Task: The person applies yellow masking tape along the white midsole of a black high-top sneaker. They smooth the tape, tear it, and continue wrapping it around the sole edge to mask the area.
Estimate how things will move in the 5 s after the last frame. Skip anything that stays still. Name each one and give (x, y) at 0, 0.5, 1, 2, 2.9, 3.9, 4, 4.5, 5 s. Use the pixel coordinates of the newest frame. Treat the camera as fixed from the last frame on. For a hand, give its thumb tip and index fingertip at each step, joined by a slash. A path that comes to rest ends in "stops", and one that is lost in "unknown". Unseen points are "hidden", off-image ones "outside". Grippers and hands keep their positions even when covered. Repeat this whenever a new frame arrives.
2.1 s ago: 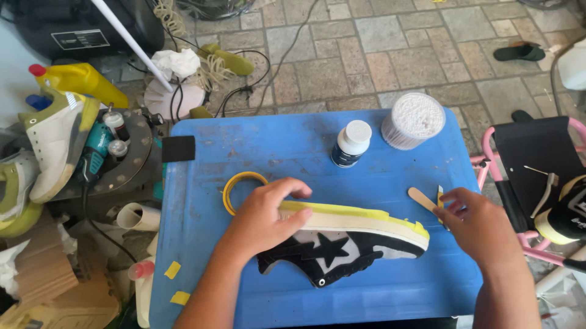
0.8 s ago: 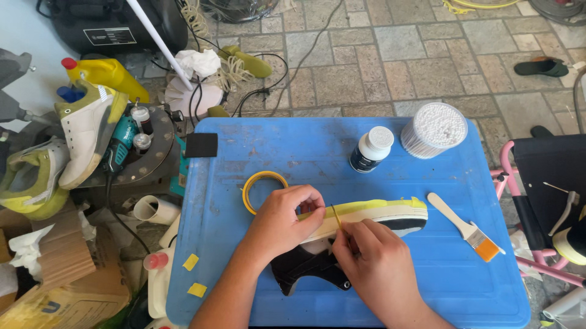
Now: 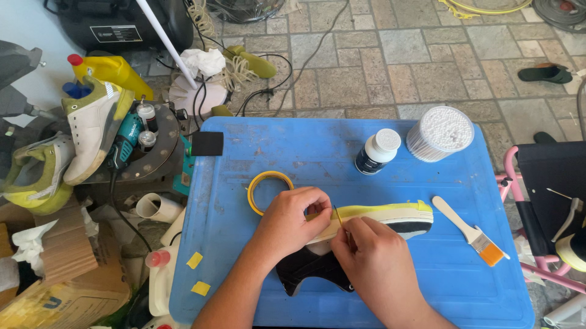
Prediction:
black sneaker with star logo and taped sole: (327, 240) (327, 240) (349, 239) (353, 242) (355, 242) (356, 242) (356, 242) (355, 243) (351, 245)
small blade with yellow tape grip: (339, 218) (340, 217) (390, 232) (399, 214) (437, 233) (436, 236) (433, 229) (406, 210) (415, 216)
left hand: (329, 211)/(325, 209) (330, 212)/(325, 209) (331, 218)/(332, 213) (342, 220)/(344, 209) (341, 229)/(362, 213) (344, 229)/(363, 215) (345, 230)/(362, 217) (354, 214)/(355, 188) (319, 226)/(328, 218)
right hand: (340, 234)/(351, 240) (342, 229)/(354, 237) (401, 232)/(404, 233) (416, 218)/(405, 216) (394, 214)/(430, 223) (391, 216)/(430, 226) (385, 214)/(427, 223) (368, 215)/(392, 215) (373, 217)/(415, 220)

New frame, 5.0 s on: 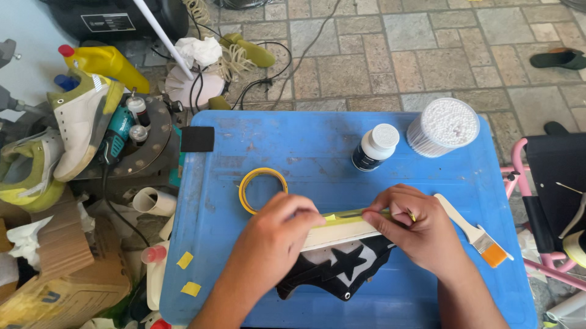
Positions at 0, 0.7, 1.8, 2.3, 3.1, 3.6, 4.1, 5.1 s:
black sneaker with star logo and taped sole: (342, 247) (338, 253) (329, 253) (330, 248) (331, 239) (336, 258) (337, 233) (344, 228)
small blade with yellow tape grip: (410, 217) (405, 224) (356, 232) (411, 228) (451, 236) (378, 306) (349, 268) (343, 252)
left hand: (309, 228)/(319, 220) (314, 229)/(321, 225) (268, 229)/(272, 219) (275, 256)/(250, 228) (281, 278)/(276, 255) (300, 292)/(286, 273) (323, 260)/(322, 249) (337, 250)/(335, 245)
right hand: (367, 217)/(410, 220) (364, 222)/(407, 229) (344, 233)/(347, 228) (384, 211)/(393, 220) (416, 226)/(436, 241) (363, 297)/(369, 292) (340, 273)/(351, 265) (337, 261)/(347, 259)

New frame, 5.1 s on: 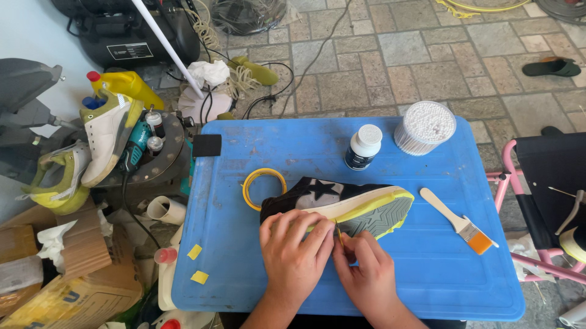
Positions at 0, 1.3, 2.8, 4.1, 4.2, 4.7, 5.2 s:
black sneaker with star logo and taped sole: (337, 207) (336, 209) (335, 213) (334, 216) (333, 217) (331, 219) (327, 226)
small blade with yellow tape grip: (340, 236) (367, 255) (352, 246) (356, 243) (355, 243) (393, 233) (430, 240)
left hand: (332, 229)/(329, 223) (327, 232)/(324, 217) (324, 245)/(325, 230) (311, 263)/(299, 259) (308, 248)/(296, 234) (301, 241)/(303, 232) (291, 256)/(276, 233)
right hand: (334, 244)/(343, 241) (356, 252)/(365, 247) (341, 248)/(334, 228) (342, 247)/(335, 226) (342, 248)/(335, 226) (376, 259)/(376, 229) (403, 251)/(428, 243)

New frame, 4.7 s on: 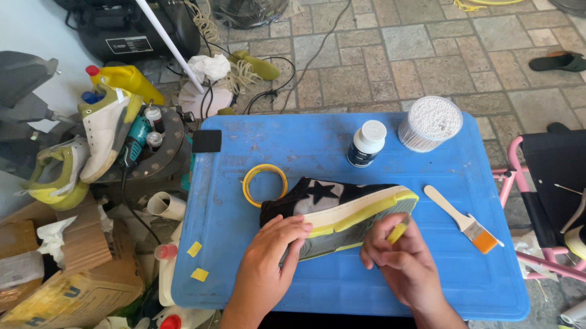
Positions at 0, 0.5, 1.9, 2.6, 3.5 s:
small blade with yellow tape grip: (397, 232) (435, 240) hidden hidden hidden
left hand: (303, 239)/(305, 229) (293, 253)/(278, 230) (335, 242)/(347, 221) (327, 248)/(336, 225) (336, 249)/(338, 233)
right hand: (379, 258)/(380, 228) (407, 250)/(433, 243) (381, 226)/(414, 240) (356, 217)/(396, 228) (386, 229)/(427, 240)

